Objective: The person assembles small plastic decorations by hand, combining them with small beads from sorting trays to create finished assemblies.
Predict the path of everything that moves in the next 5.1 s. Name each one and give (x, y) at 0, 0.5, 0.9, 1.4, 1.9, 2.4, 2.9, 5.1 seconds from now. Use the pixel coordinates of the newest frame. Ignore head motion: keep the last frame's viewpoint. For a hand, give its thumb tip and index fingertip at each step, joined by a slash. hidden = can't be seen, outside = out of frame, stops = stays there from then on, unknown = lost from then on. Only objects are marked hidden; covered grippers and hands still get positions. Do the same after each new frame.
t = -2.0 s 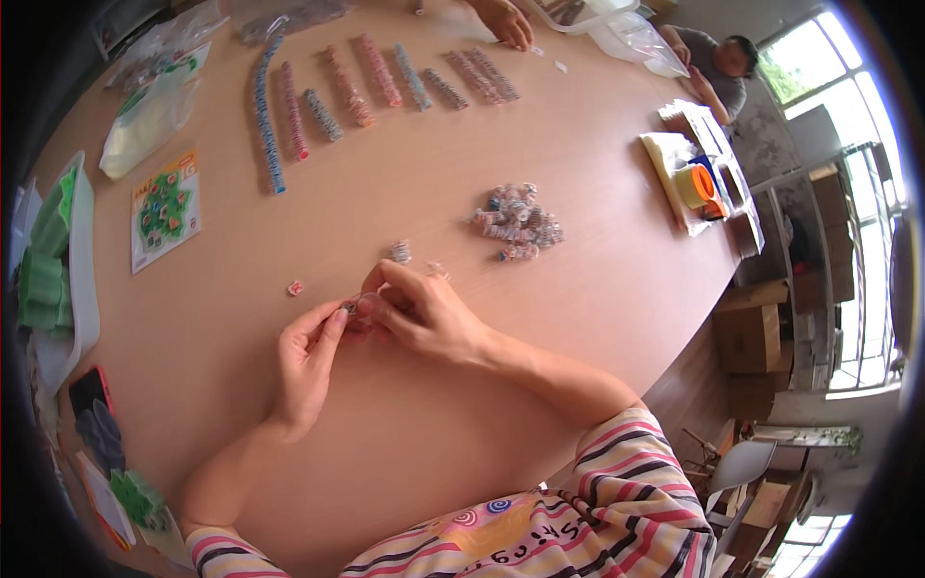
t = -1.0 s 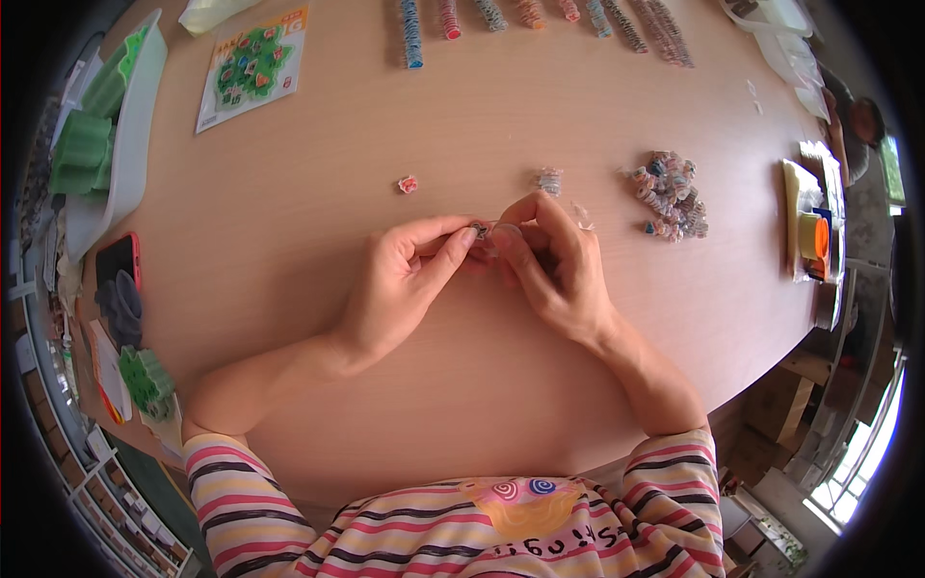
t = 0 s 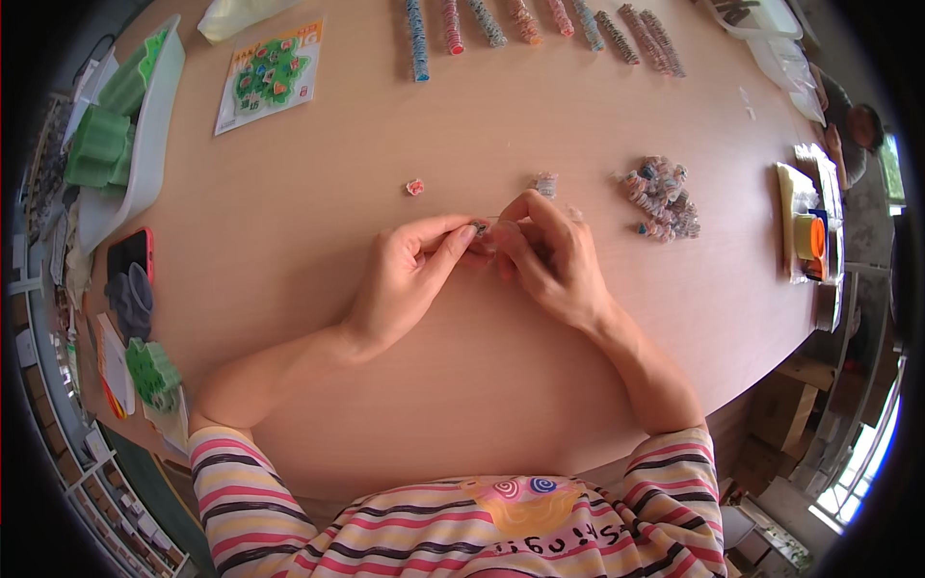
left hand: (469, 230)/(491, 230) (468, 234)/(488, 226) (466, 229)/(484, 220) (475, 222)/(493, 210) (476, 232)/(497, 212) (468, 235)/(488, 217) (466, 249)/(487, 224) (501, 74)/(516, 65)
right hand: (502, 232)/(507, 236) (498, 238)/(503, 240) (499, 256)/(499, 242) (508, 239)/(498, 213) (480, 233)/(492, 226) (498, 245)/(498, 239) (488, 262)/(498, 252) (596, 223)/(604, 219)

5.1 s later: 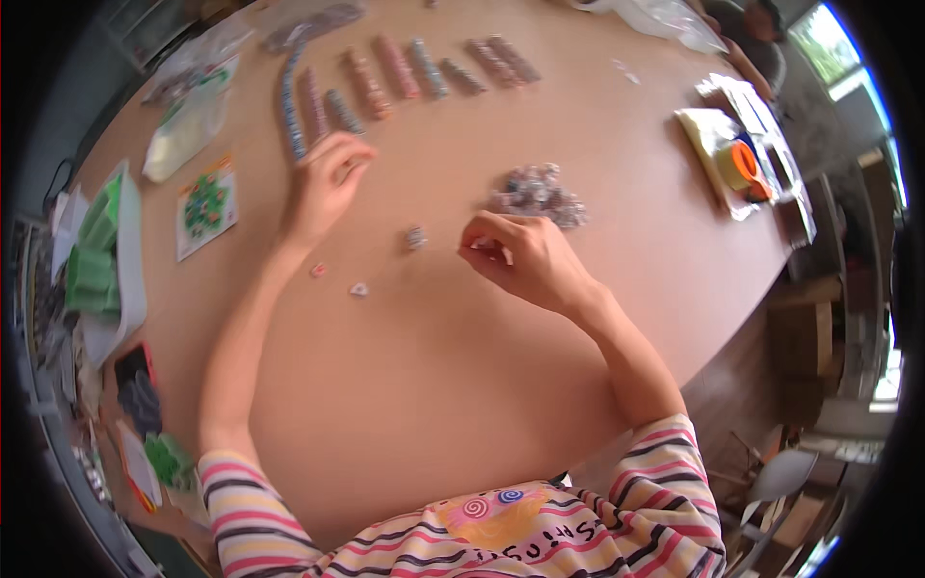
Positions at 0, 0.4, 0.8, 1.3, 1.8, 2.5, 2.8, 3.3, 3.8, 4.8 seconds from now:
small teal and white charm: (358, 290) (358, 290) (350, 291) (339, 292) (355, 295) (352, 294) (362, 290) (367, 285) stops
small white roll of adhesive dots: hidden hidden hidden hidden (415, 274) (384, 279) (379, 283) (389, 276) stops
clear scrap of backing film: hidden hidden hidden hidden (415, 303) (418, 341) stops
left hand: (358, 156)/(364, 145) (347, 307)/(352, 285) (349, 295)/(344, 292) (351, 292)/(351, 284) (366, 302)/(370, 284) (363, 294)/(379, 284) (366, 294)/(390, 281) (365, 289)/(386, 284) (369, 287)/(392, 282) (369, 280)/(394, 276)
right hand: (464, 250)/(469, 244) (647, 146)/(649, 146) (575, 140)/(577, 138) (536, 132)/(526, 116) (414, 286)/(417, 283) (383, 281)/(390, 279) (379, 287)/(390, 286) (385, 280)/(399, 279) (395, 281)/(404, 283) (394, 276)/(407, 280)

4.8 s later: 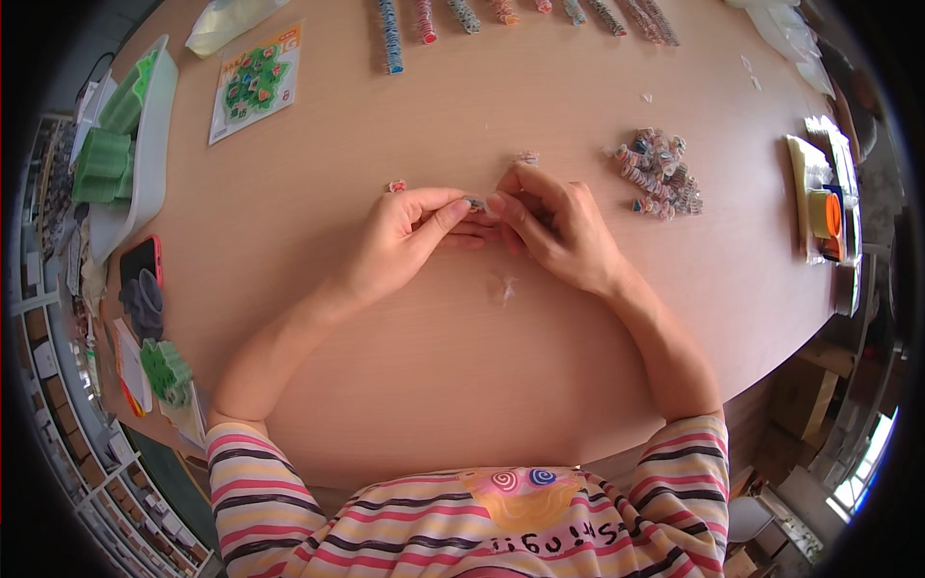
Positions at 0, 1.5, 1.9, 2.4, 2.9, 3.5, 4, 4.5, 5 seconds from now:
small teal and white charm: (474, 204) hidden (459, 203) hidden hidden hidden hidden hidden (486, 129)
left hand: (465, 201)/(491, 203) (458, 187)/(486, 179) (451, 187)/(484, 181) (474, 196)/(497, 204) (480, 205)/(504, 211) (474, 214)/(491, 217) (488, 234)/(507, 234) (475, 240)/(493, 239) (484, 122)/(494, 121)
right hand: (497, 204)/(509, 213) (486, 197)/(495, 199) (503, 213)/(484, 197) (500, 227)/(485, 220) (492, 230)/(486, 234) (497, 228)/(492, 242) (496, 239)/(498, 255) (502, 244)/(503, 264) (530, 283)/(544, 273)

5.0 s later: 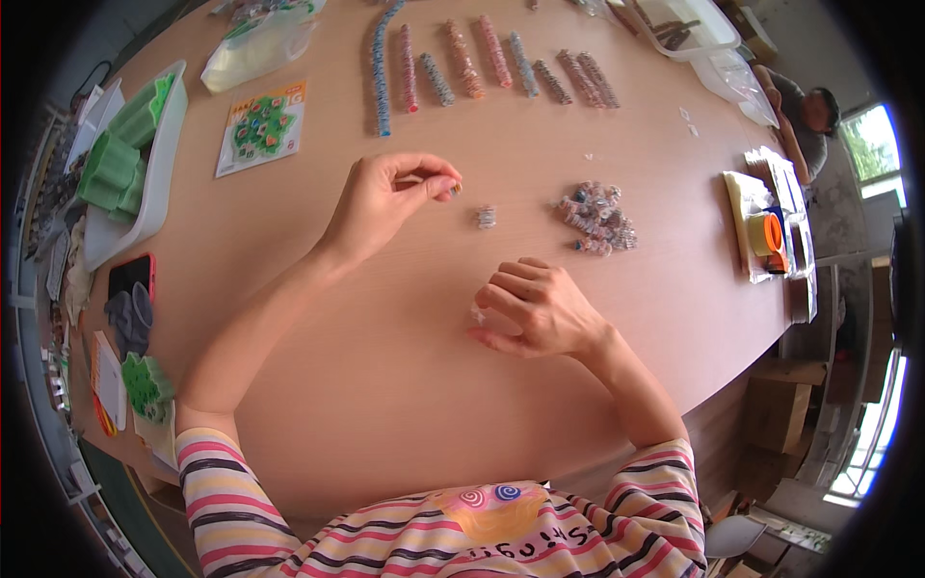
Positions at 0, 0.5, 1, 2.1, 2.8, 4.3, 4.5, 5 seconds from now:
small red and white charm: (405, 222) (405, 222) (405, 222) (405, 222) (405, 222) (405, 222) (405, 222) (432, 240)
small white roll of adhesive dots: hidden hidden hidden (633, 167) hidden hidden (576, 242) (505, 252)
left hand: (454, 182)/(461, 181) (528, 99)/(531, 93) (389, 229)/(398, 203) (455, 233)/(460, 224) (522, 178)/(524, 177) (575, 164)/(576, 154) (434, 235)/(443, 207) (476, 269)/(486, 263)
right hand: (490, 315)/(501, 305) (470, 314)/(484, 305) (597, 158)/(607, 157) (605, 161)/(605, 151) (659, 167)/(660, 157) (702, 165)/(696, 150) (579, 248)/(575, 242) (501, 261)/(500, 256)

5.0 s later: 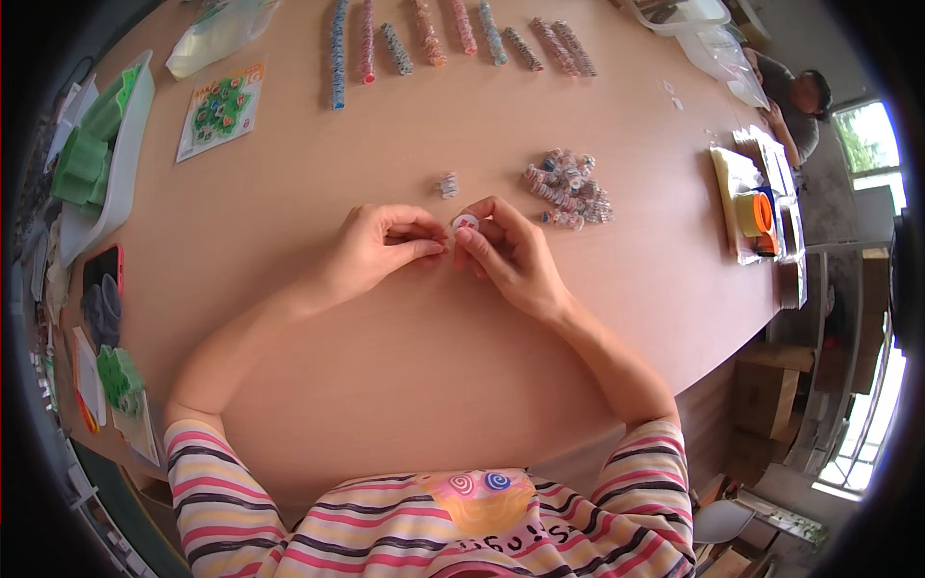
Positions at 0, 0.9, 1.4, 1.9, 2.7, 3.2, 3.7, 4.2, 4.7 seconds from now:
small red and white charm: (415, 208) (434, 233) (442, 230) (443, 231) hidden hidden (429, 193) hidden hidden
left hand: (435, 244)/(446, 237) (437, 239)/(424, 236) (434, 236)/(422, 242) (443, 238)/(422, 237) (446, 228)/(458, 218) (437, 226)/(450, 215) (421, 199)/(430, 194) (456, 72)/(459, 66) (472, 77)/(487, 54)
right hand: (460, 234)/(461, 229) (467, 246)/(483, 247) (464, 247)/(481, 247) (464, 244)/(482, 252) (478, 242)/(465, 218) (462, 228)/(460, 215) (462, 243)/(460, 244) (631, 143)/(627, 141) (674, 118)/(675, 122)

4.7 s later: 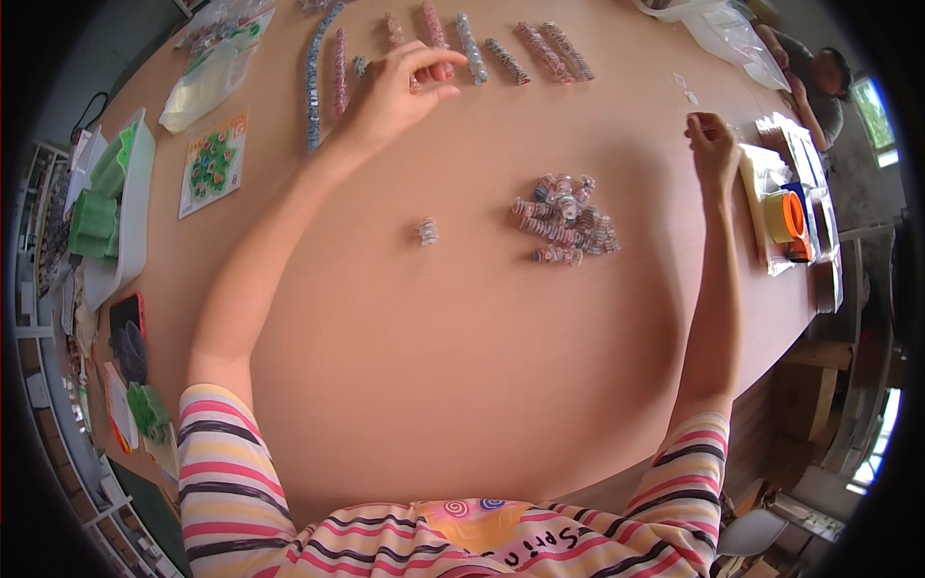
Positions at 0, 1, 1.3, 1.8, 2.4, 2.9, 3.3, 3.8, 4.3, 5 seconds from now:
small white-backed charm: hidden hidden hidden (439, 251) (435, 284) (420, 297) (417, 297) (420, 293) (420, 292) (405, 297)
left hand: (444, 105)/(457, 76) (415, 262)/(405, 246) (407, 244)/(416, 215) (388, 255)/(370, 199) (431, 305)/(433, 268) (411, 295)/(427, 293) (408, 295)/(432, 284) (409, 295)/(430, 285) (412, 295)/(433, 284) (403, 300)/(416, 278)
right hand: (684, 115)/(686, 119) (421, 262)/(431, 248) (445, 244)/(456, 239) (449, 244)/(460, 237) (471, 259)/(469, 251) (437, 287)/(445, 288) (436, 294)/(440, 292) (435, 294)/(443, 296) (435, 295)/(436, 293) (448, 277)/(460, 288)

